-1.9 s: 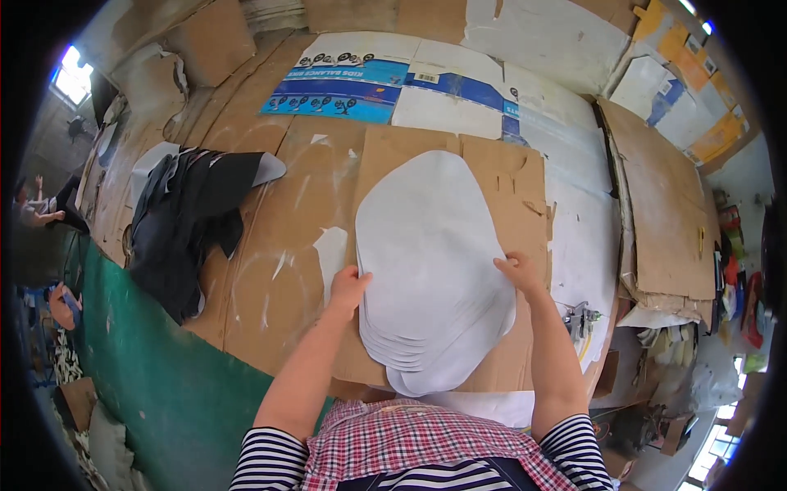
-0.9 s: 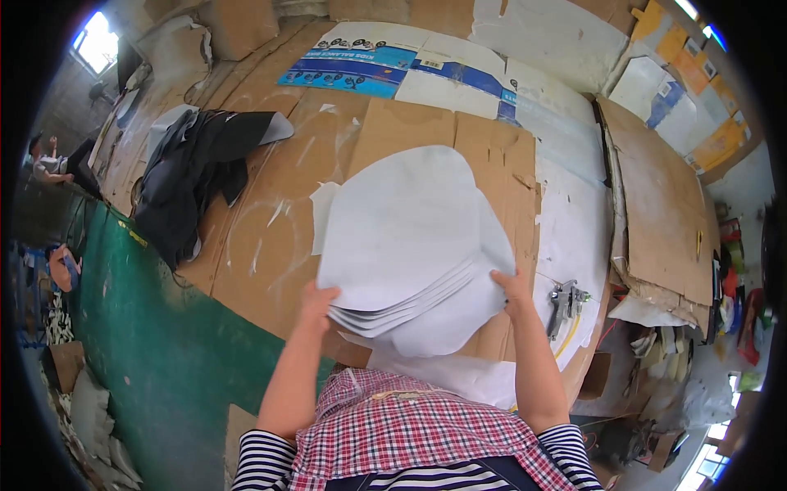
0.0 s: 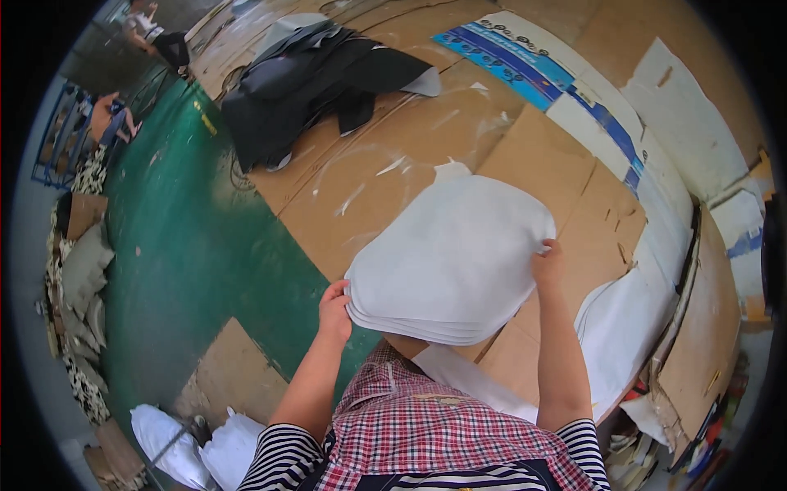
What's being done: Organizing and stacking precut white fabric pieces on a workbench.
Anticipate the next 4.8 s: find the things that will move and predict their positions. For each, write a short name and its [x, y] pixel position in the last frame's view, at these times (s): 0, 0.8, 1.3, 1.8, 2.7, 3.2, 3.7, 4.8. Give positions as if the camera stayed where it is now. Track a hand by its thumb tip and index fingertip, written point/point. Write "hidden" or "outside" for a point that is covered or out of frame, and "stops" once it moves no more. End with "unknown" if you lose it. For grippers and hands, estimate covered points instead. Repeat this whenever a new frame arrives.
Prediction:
stack of white fabric pieces: [449, 260] [457, 261] [449, 261] [450, 266] [518, 221] [548, 255] [560, 243] [560, 243]
thin stack of white-backed black fabric pieces: [621, 329] [621, 329] [621, 329] [621, 329] [621, 329] [621, 329] [621, 329] [671, 274]
left hand: [351, 294]/[348, 282] [379, 288]/[374, 288] [359, 290]/[353, 288] [355, 291]/[352, 284] [475, 99]/[475, 88] [490, 240]/[471, 230] [499, 285]/[500, 262] [450, 267]/[449, 265]
right hand: [538, 256]/[547, 244] [545, 262]/[555, 250] [527, 227]/[542, 226] [538, 247]/[546, 244] [549, 325]/[551, 311] [515, 326]/[515, 321] [556, 351]/[569, 345] [678, 326]/[682, 305]

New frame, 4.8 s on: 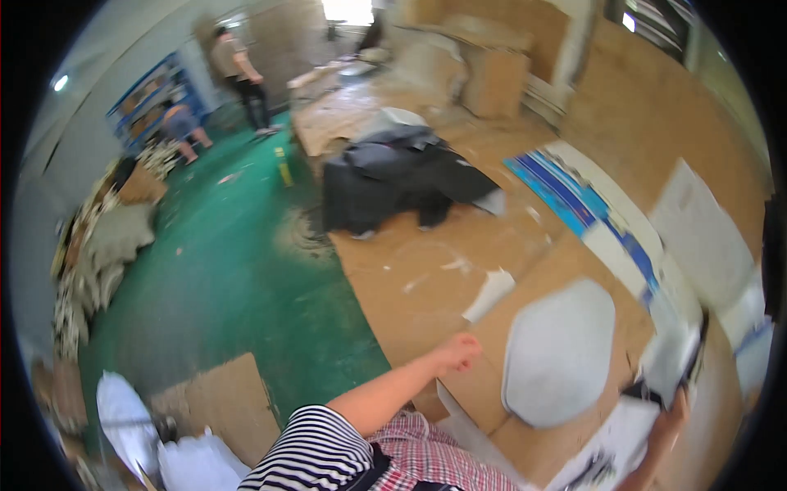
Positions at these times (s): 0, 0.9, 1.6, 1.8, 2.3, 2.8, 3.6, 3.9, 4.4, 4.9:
thin stack of white-backed black fabric pieces: [667, 358] [531, 410] [515, 409] [514, 411] [520, 403] [522, 401] [521, 406] [522, 408] [517, 413] [520, 406]
left hand: [479, 347]/[477, 347] [469, 364]/[468, 359] [461, 371]/[468, 343] [461, 377]/[466, 339] [448, 346]/[447, 337] [444, 345]/[441, 342] [459, 358]/[458, 349] [452, 365]/[451, 362] [457, 374]/[451, 362] [450, 369]/[454, 363]
right hand: [672, 402]/[676, 383] [492, 454]/[486, 440] [566, 447]/[565, 450] [560, 459]/[560, 463] [562, 445]/[574, 445] [565, 438]/[577, 438] [576, 446]/[577, 448] [583, 438]/[581, 440] [571, 441]/[576, 437] [556, 447]/[562, 437]

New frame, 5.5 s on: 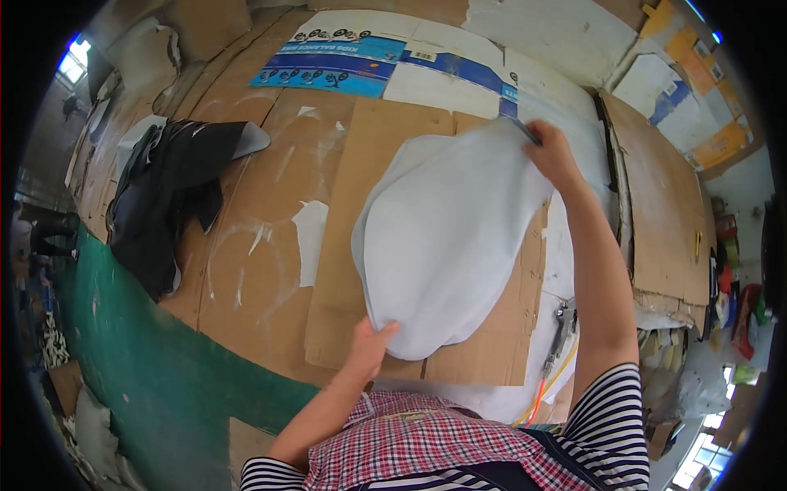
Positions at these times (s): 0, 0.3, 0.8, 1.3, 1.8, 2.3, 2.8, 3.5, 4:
thin stack of white-backed black fabric pieces: [449, 239] [440, 231] [433, 235] [433, 236] [429, 233] [477, 200] stops
thick stack of white-backed dark fabric pieces: hidden hidden hidden hidden hidden [144, 172] [144, 172] [128, 157] [99, 206]
left hand: [396, 323]/[395, 308] [415, 305]/[408, 297] [410, 311]/[410, 304] [393, 293]/[396, 295] [402, 298]/[402, 308] [266, 274]/[266, 276] [156, 212]/[146, 194] [99, 158]/[105, 146] [42, 152]/[51, 128]
right hand: [527, 145]/[524, 130] [483, 186]/[489, 191] [495, 265]/[483, 266] [491, 279]/[488, 277] [494, 270]/[497, 269] [448, 217]/[448, 207] [246, 222]/[247, 216] [279, 229]/[281, 224] [193, 231]/[213, 121]

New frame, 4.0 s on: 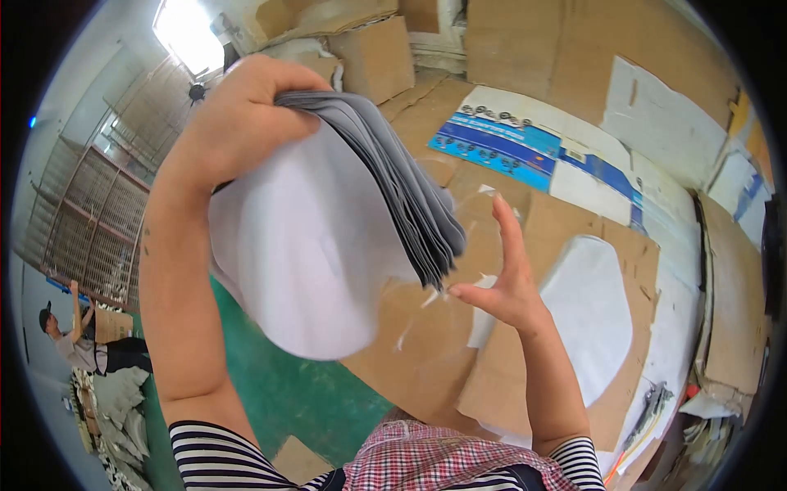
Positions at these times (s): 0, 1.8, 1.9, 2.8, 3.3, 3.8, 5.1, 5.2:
thick stack of white-backed dark fabric pieces: [326, 221] [531, 340] stops
left hand: [306, 127]/[321, 108] [453, 382]/[446, 373] [452, 383]/[448, 376] [472, 381]/[465, 375] [477, 376]/[464, 372] [489, 385]/[476, 380] stops
right hand: [455, 286]/[499, 203] [579, 366]/[584, 360] [577, 367]/[583, 360] [583, 356]/[581, 351] [576, 349]/[582, 354] [576, 351]/[581, 359] [519, 362]/[516, 354] [514, 358]/[508, 347]

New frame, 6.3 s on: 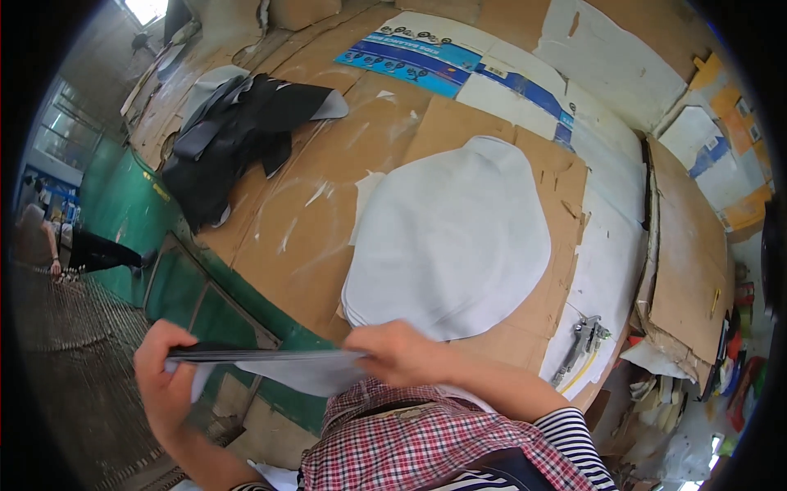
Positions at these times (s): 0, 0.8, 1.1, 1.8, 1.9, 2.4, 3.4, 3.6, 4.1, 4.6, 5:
thick stack of white-backed dark fabric pieces: [277, 366] [413, 263] [410, 259] [399, 270] [400, 265] [421, 253] [431, 288] [438, 305] [432, 298] [441, 277] [440, 278]
left hand: [198, 353]/[191, 341] [385, 315]/[377, 312] [366, 310]/[357, 309] [394, 321]/[385, 319] [378, 316]/[366, 314] [366, 312]/[353, 311] [350, 323]/[347, 307] [356, 335]/[344, 319] [359, 334]/[343, 328] [365, 312]/[347, 303] [363, 308]/[346, 297]
right hand: [370, 364]/[361, 351] [388, 213]/[384, 216] [381, 217]/[368, 216] [390, 213]/[384, 219] [387, 212]/[376, 215] [493, 260]/[500, 247] [456, 339]/[462, 327] [475, 356]/[478, 347] [489, 306]/[495, 294] [502, 283]/[509, 279] [508, 244]/[515, 246]

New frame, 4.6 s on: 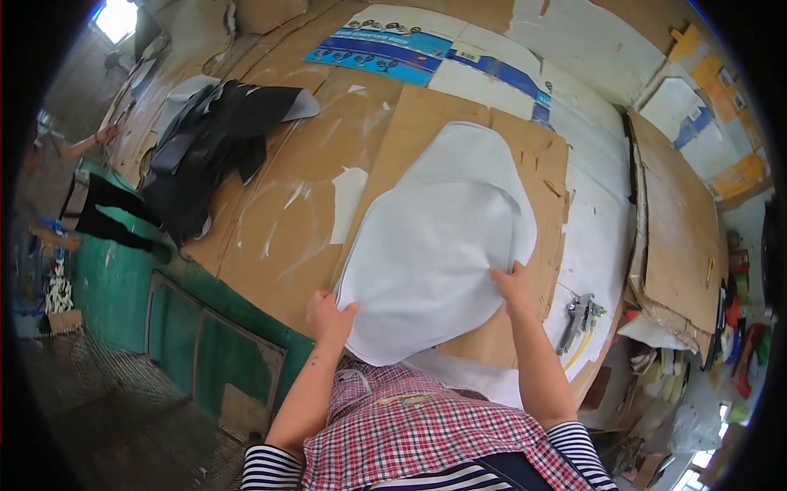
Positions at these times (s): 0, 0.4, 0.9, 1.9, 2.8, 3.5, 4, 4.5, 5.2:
thick stack of white-backed dark fabric pieces: [427, 268] [426, 268] [428, 265] [470, 193] [465, 228] [466, 217] stops
left hand: [354, 310]/[335, 302] [352, 305]/[335, 296] [367, 310]/[357, 305] [420, 199]/[413, 190] [402, 209]/[396, 198] [460, 269]/[459, 238] [464, 265]/[461, 234] [279, 210]/[277, 208] [187, 144]/[178, 134]
right hand: [490, 267]/[497, 263] [494, 228]/[500, 229] [488, 212]/[493, 207] [480, 278]/[498, 268] [487, 289]/[487, 284] [507, 134]/[502, 128] [482, 229]/[483, 209] [468, 220]/[465, 210] [419, 204]/[416, 202]

